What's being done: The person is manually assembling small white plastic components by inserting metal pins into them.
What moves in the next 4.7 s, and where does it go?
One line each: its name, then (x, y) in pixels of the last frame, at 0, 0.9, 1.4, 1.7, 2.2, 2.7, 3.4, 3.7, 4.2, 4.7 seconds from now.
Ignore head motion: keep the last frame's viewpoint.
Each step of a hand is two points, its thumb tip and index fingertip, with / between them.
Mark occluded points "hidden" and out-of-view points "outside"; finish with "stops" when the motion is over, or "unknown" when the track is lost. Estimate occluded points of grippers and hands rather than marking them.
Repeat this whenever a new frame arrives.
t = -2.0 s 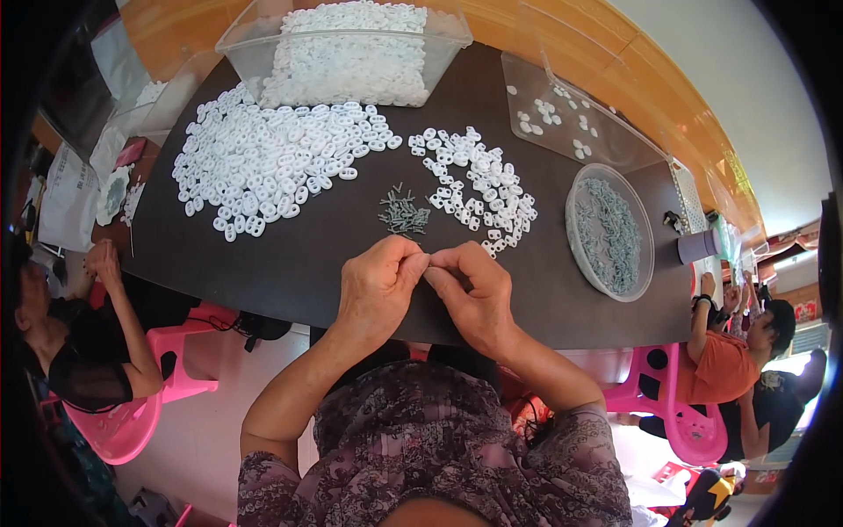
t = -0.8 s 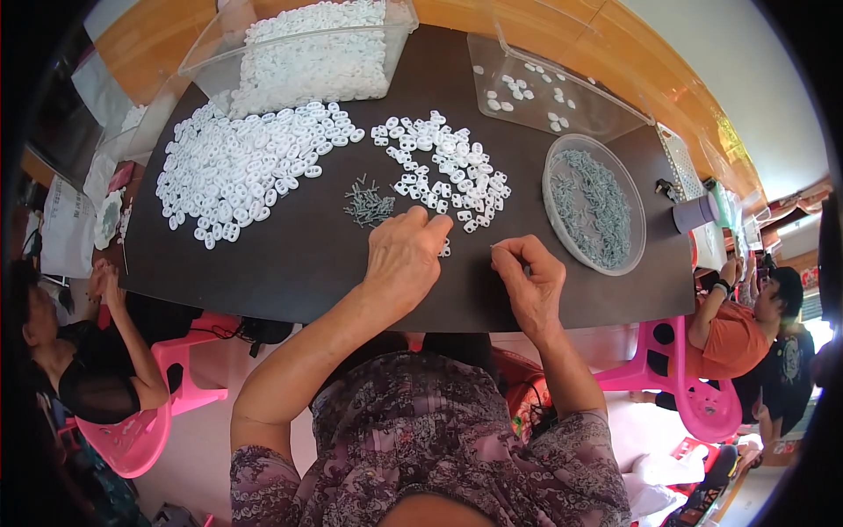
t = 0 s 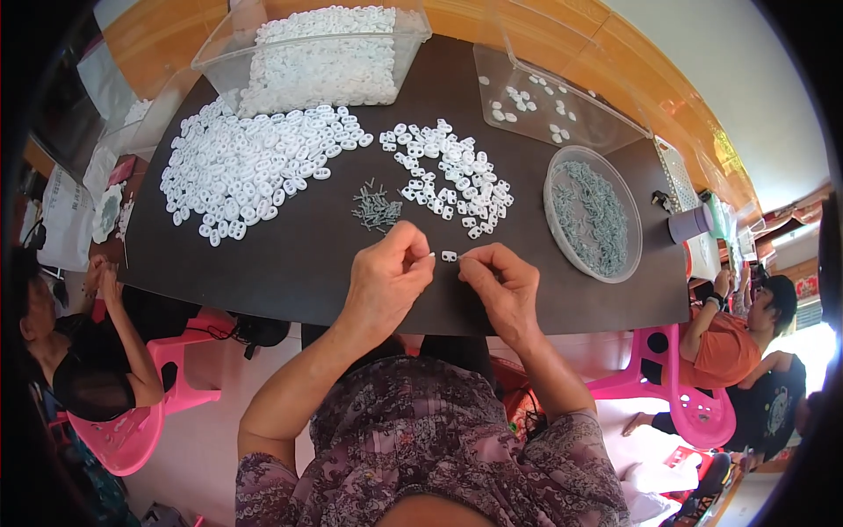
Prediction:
small white two-hole plastic insert: (431, 256) (399, 267) (402, 267) (402, 270) (392, 267) (391, 267) (391, 263) (390, 264) (384, 261) (377, 261)
white oval plastic shell: hidden hidden hidden hidden hidden hidden hidden (478, 170) (415, 248) (405, 265)
small grey metal pin: (460, 261) (412, 270) (411, 272) hidden hidden hidden (402, 265) (400, 266) (397, 262) (387, 262)
left hand: (434, 262)/(424, 261) (397, 270)/(406, 262) (401, 272)/(408, 266) (402, 273)/(410, 267) (391, 270)/(402, 260) (392, 270)/(402, 259) (391, 268)/(399, 256) (389, 269)/(396, 256) (385, 267)/(392, 251) (375, 267)/(382, 249)
right hand: (467, 264)/(467, 265) (426, 277)/(426, 274) (417, 276)/(417, 273) (415, 277)/(417, 276) (414, 273)/(411, 270) (407, 272)/(410, 271) (488, 169)/(487, 155) (480, 178)/(483, 165) (422, 257)/(425, 242) (412, 277)/(404, 255)

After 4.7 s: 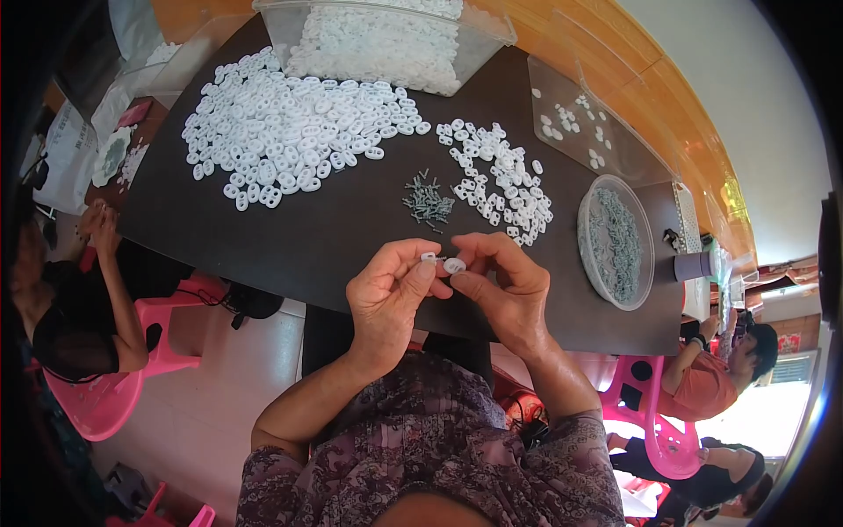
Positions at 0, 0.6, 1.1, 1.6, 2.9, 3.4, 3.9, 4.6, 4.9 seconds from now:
small white two-hole plastic insert: (429, 257) (433, 267) (431, 268) (431, 268) (438, 271) (435, 272) (438, 277) stops
white oval plastic shell: (454, 265) (461, 259) (453, 258) (447, 260) (442, 267) (437, 269) (440, 275) stops
left hand: (429, 263)/(435, 245) (434, 274)/(439, 255) (434, 274)/(437, 255) (434, 274)/(436, 255) (430, 275)/(439, 242) (430, 278)/(436, 242) (431, 280)/(438, 251) stops
right hand: (458, 278)/(456, 255) (472, 260)/(465, 246) (463, 261)/(460, 246) (458, 264)/(453, 251) (443, 285)/(451, 254) (440, 290)/(444, 258) (436, 290)/(450, 260) stops

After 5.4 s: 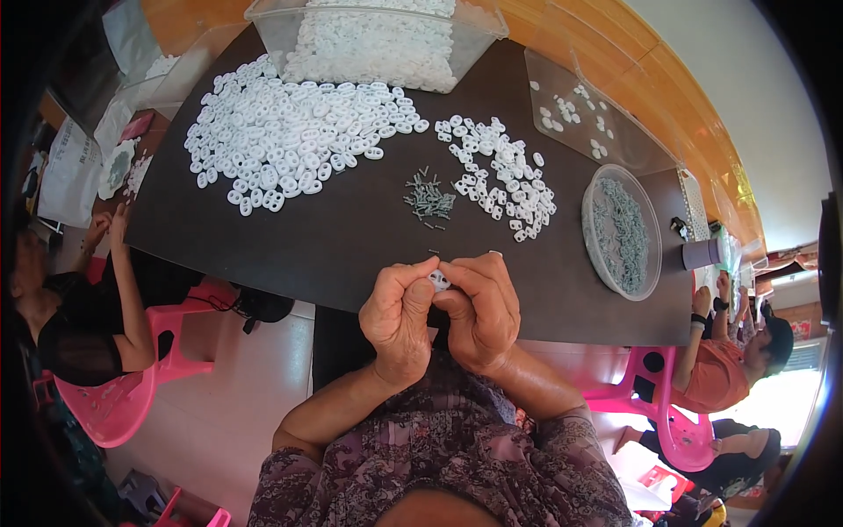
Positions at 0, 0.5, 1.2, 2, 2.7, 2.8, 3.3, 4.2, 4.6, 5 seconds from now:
small white two-hole plastic insert: (439, 281) (499, 225) hidden hidden hidden hidden hidden hidden hidden hidden
white oval plastic shell: (439, 279) (499, 225) hidden hidden hidden hidden hidden hidden hidden hidden
small white two-hole plastic insert: hidden (497, 258) hidden hidden (414, 264) (418, 266) (421, 273) (424, 278) (427, 267) (431, 265)
small grey metal pin: (433, 250) (433, 250) (433, 250) (433, 259) (433, 267) (433, 272) (433, 274) hidden hidden (441, 267)
left hand: (427, 283)/(433, 265) (416, 265)/(427, 244) (499, 265)/(498, 265) (415, 268)/(412, 261) (418, 267)/(420, 261) (421, 268)/(423, 264) (424, 278)/(424, 274) (425, 279)/(424, 268) (428, 269)/(430, 257) (429, 268)/(434, 257)
right hand: (436, 288)/(448, 267) (515, 233)/(523, 217) (646, 108)/(644, 102) (443, 258)/(440, 245) (443, 275)/(444, 259) (442, 280)/(443, 263) (439, 280)/(442, 263) (436, 281)/(437, 267) (446, 275)/(445, 263) (499, 228)/(496, 222)

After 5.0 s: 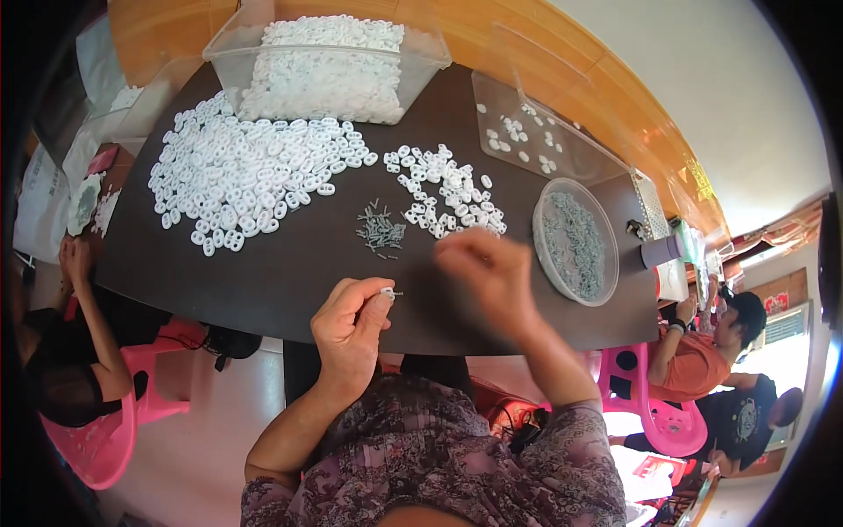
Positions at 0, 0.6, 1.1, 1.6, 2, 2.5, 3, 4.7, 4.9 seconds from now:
white oval plastic shell: (486, 182) (489, 175) (425, 262) (396, 285) (403, 282) (396, 287) stops
right hand: (451, 251)/(448, 246) (491, 178)/(493, 174) (431, 258)/(426, 254) (404, 284)/(401, 273) (413, 276)/(408, 272) (408, 281)/(404, 275) (406, 288)/(406, 278) stops

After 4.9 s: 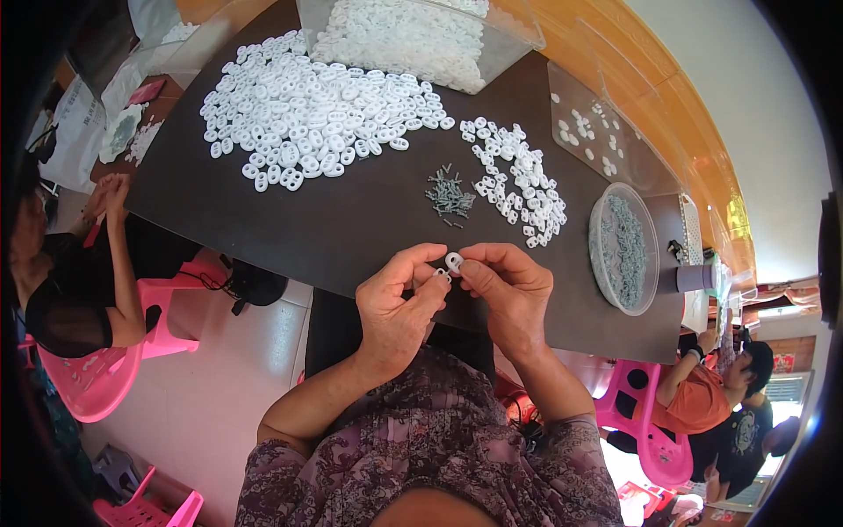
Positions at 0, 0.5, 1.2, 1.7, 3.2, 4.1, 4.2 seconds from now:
small white two-hole plastic insert: (443, 274) (446, 271) (453, 270) (459, 269) (447, 287) (449, 295) (449, 295)
white oval plastic shell: (453, 262) (450, 266) (456, 269) (461, 268) (447, 286) (449, 293) (449, 295)
left hand: (442, 279)/(440, 247) (446, 277)/(444, 247) (441, 274)/(448, 252) (446, 274)/(452, 250) (435, 293)/(439, 267) (434, 303)/(442, 280) (434, 305)/(442, 282)
right hand: (467, 265)/(465, 252) (463, 271)/(461, 258) (450, 287)/(463, 260) (454, 283)/(470, 256) (433, 302)/(457, 269) (435, 304)/(457, 276) (435, 305)/(457, 277)

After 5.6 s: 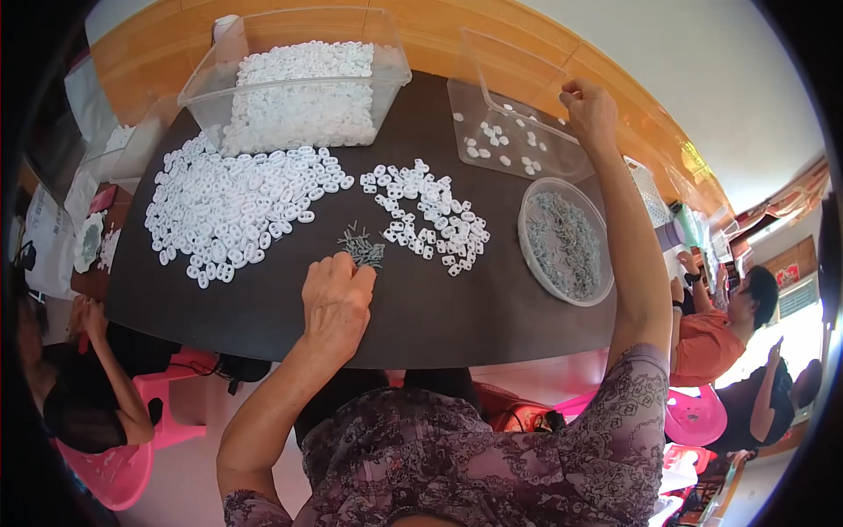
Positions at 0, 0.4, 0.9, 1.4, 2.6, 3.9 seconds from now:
small white two-hole plastic insert: (454, 270) (454, 270) (451, 268) (438, 271) (372, 307) (374, 321)
left hand: (360, 289)/(362, 287) (361, 299)/(359, 299) (384, 320)/(385, 310) (386, 319)/(382, 312) (376, 314)/(368, 297) (380, 321)/(376, 317)
right hand: (561, 94)/(566, 88) (493, 215)/(489, 209) (473, 274)/(464, 268) (454, 272)/(455, 271) (386, 309)/(381, 302) (393, 322)/(387, 313)

